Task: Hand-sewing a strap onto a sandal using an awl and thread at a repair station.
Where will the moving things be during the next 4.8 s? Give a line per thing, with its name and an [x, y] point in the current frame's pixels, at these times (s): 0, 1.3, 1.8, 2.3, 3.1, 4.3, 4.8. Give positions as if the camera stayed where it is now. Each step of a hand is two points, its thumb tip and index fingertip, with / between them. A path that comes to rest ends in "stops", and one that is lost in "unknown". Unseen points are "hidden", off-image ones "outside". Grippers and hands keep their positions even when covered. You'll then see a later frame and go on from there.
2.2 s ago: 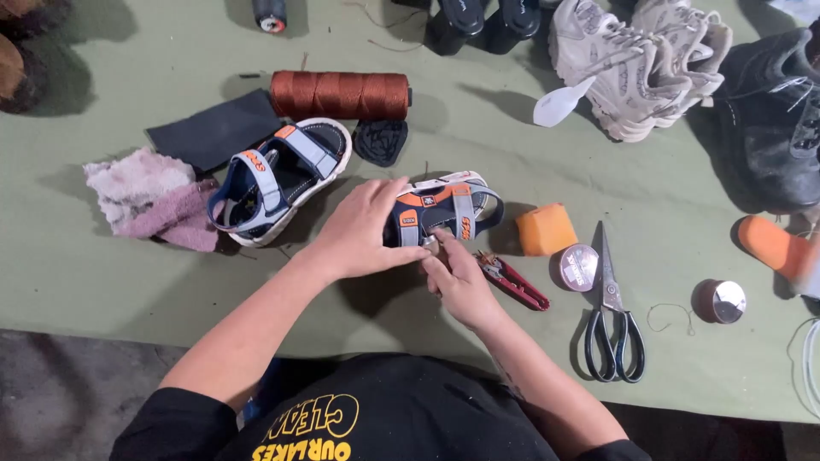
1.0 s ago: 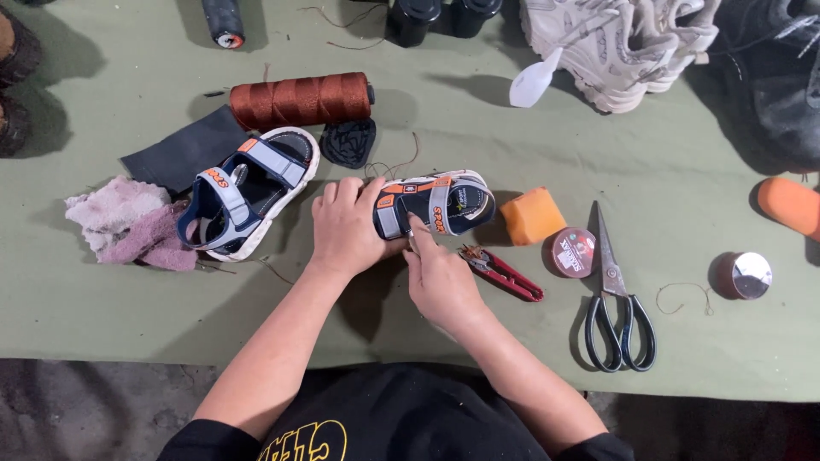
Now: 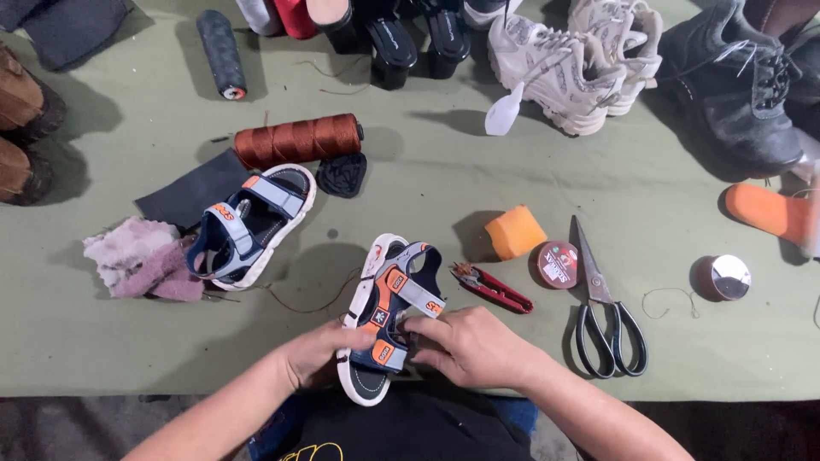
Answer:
navy, grey and orange child's sandal: [391, 314] [394, 359] [391, 359] [327, 353] [364, 294] [372, 290] [372, 290]
wooden-handled awl: [420, 341] [408, 393] [413, 396] hidden hidden [400, 314] [400, 314]
strand of brown thread: [311, 309] [311, 309] [311, 309] [405, 367] [286, 308] [299, 290] [260, 287]
left hand: [377, 342]/[403, 334] [352, 429]/[396, 357] [350, 430]/[395, 353] [317, 381]/[362, 410] [344, 344]/[383, 314] [241, 260]/[239, 250] unknown
right hand: [414, 360]/[407, 327] [427, 420]/[446, 421] [429, 421]/[451, 425] [507, 376]/[474, 358] [442, 302]/[454, 265] [491, 275]/[490, 257] [620, 246]/[645, 216]

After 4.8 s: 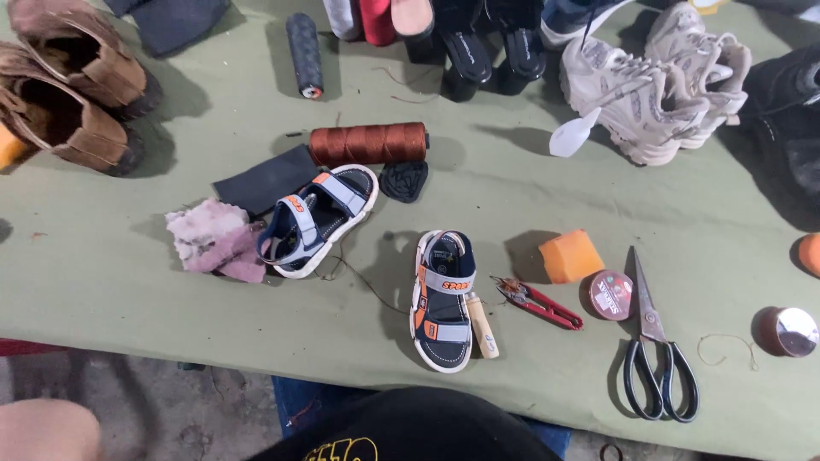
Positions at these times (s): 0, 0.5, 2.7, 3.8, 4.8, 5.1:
strand of brown thread: [369, 287] [369, 287] [369, 287] [358, 282] [366, 300] [343, 295]
right hand: [712, 290]/[745, 264] [632, 243]/[647, 225] [714, 395]/[733, 326] [458, 311]/[461, 313] [507, 305]/[508, 292] [460, 311]/[455, 310]

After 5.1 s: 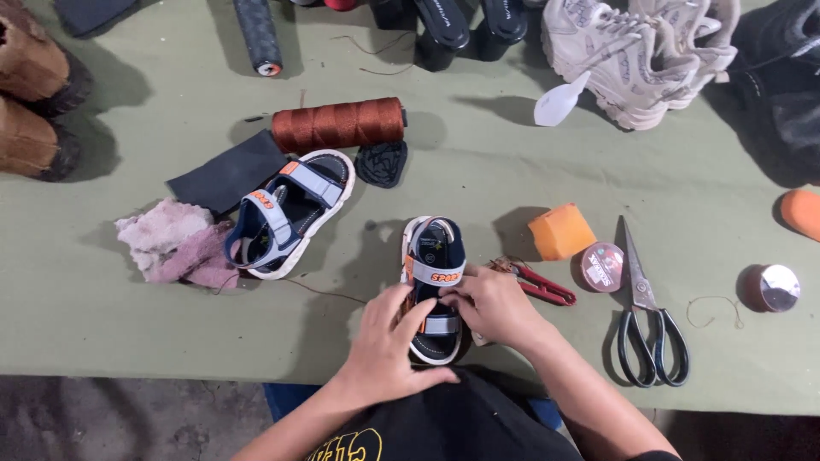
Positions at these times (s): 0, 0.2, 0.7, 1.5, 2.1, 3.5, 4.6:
navy, grey and orange child's sandal: [432, 289] [432, 289] [432, 286] [435, 277] [435, 279] [425, 254] [445, 267]
strand of brown thread: [327, 293] [327, 293] [319, 299] [322, 289] [311, 287] [304, 297] [397, 275]
left hand: [458, 377]/[430, 302] [447, 339]/[430, 298] [403, 312]/[407, 278] [396, 290]/[410, 267] [396, 294]/[405, 269] [384, 281]/[394, 248] [383, 283]/[384, 282]
right hand: [452, 297]/[446, 297] [449, 297]/[454, 299] [450, 299]/[460, 292] [465, 281]/[468, 286] [473, 313]/[460, 325] [811, 256]/[818, 233] [438, 315]/[447, 289]

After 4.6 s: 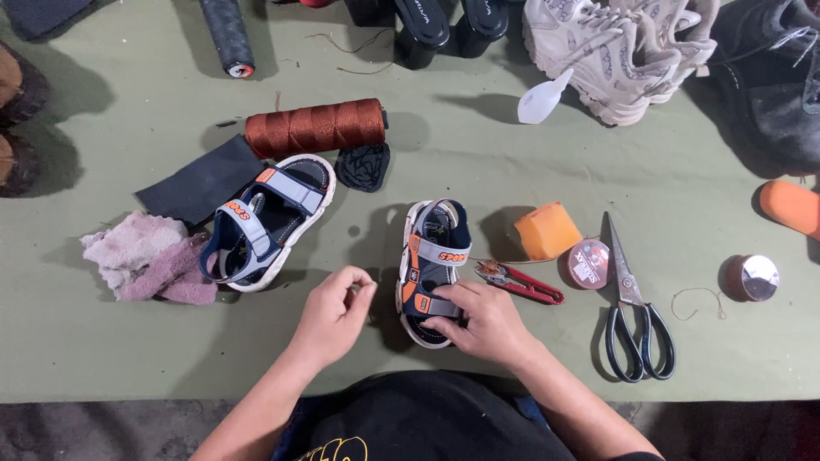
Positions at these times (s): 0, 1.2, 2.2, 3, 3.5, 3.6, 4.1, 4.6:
navy, grey and orange child's sandal: [432, 271] [446, 295] [450, 293] [454, 289] [420, 273] [422, 272] stops
wooden-handled awl: [461, 333] [461, 333] [461, 333] [461, 333] [535, 330] [531, 330] [513, 324] [493, 315]
strand of brown thread: [382, 283] [348, 304] [312, 300] [320, 286] stops
left hand: [369, 289]/[370, 288] [285, 296]/[290, 300] [166, 262]/[168, 282] [447, 356]/[422, 297] [379, 308]/[378, 276] [383, 307]/[386, 269] [375, 302]/[382, 260] [371, 278]/[390, 271]
right hand: [426, 320]/[435, 294] [438, 334]/[458, 318] [442, 329]/[459, 315] [489, 339]/[493, 294] [538, 347]/[521, 313] [532, 345]/[519, 315] [488, 338]/[489, 313] [476, 329]/[472, 323]

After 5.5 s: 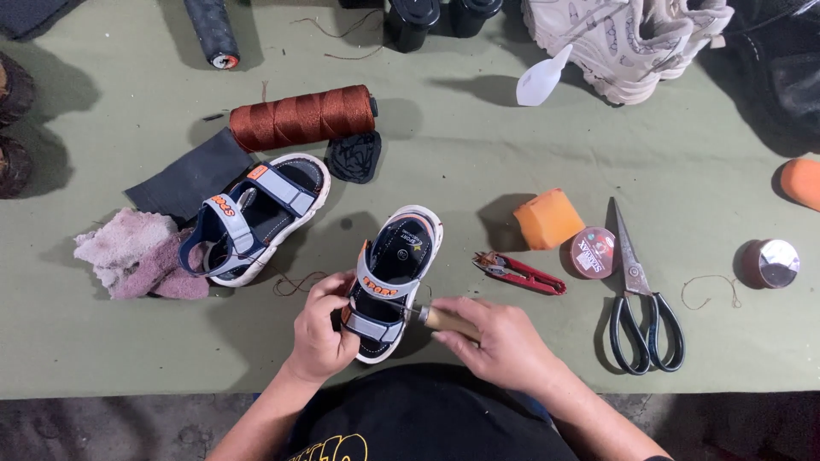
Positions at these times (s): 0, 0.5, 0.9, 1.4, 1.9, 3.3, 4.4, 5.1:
navy, grey and orange child's sandal: [392, 283] [399, 288] [401, 292] [397, 291] [400, 287] [424, 297] stops
wooden-handled awl: [448, 321] [469, 333] [482, 327] [551, 343] [460, 326] [456, 337] [458, 333] [453, 330]
left hand: [348, 309]/[344, 300] [353, 315]/[352, 304] [356, 315]/[362, 296] [356, 313]/[361, 290] [343, 309]/[349, 298] [361, 313]/[374, 301] stops
right hand: [441, 336]/[436, 305] [462, 347]/[457, 319] [475, 338]/[472, 316] [540, 355]/[531, 349] [448, 343]/[451, 320] [458, 351]/[445, 312] [456, 346]/[446, 308] [454, 342]/[444, 309]

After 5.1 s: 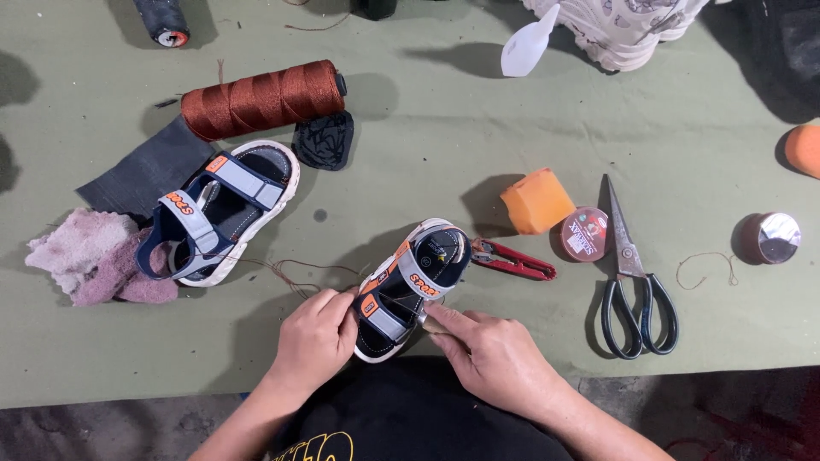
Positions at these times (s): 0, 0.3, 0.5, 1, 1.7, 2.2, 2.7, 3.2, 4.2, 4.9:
navy, grey and orange child's sandal: [409, 289] [402, 289] [400, 286] [402, 278] [413, 278] [414, 274] [418, 274] [432, 266] [445, 285] [409, 311]
wooden-handled awl: [436, 327] [430, 318] [425, 313] [411, 308] hidden hidden [421, 296] [436, 299] [459, 322] [428, 339]
strand of brown thread: [302, 274] [302, 274] [282, 266] [231, 245] [251, 246] [250, 238] [256, 238] [245, 224] [249, 283] [249, 283]
left hand: [346, 305]/[356, 293] [334, 325]/[348, 300] [338, 315]/[360, 274] [359, 327]/[355, 284] [375, 330]/[379, 283] [372, 331]/[375, 291] [376, 330]/[372, 292] [385, 329]/[384, 271] [381, 307]/[378, 267] [392, 344]/[419, 318]
right hand: [437, 338]/[426, 303] [436, 330]/[423, 298] [434, 325]/[420, 296] [424, 327]/[406, 293] [435, 303]/[413, 286] [423, 306]/[404, 287] [419, 301]/[417, 306] [450, 308]/[432, 288] [455, 328]/[453, 303] [420, 351]/[412, 328]

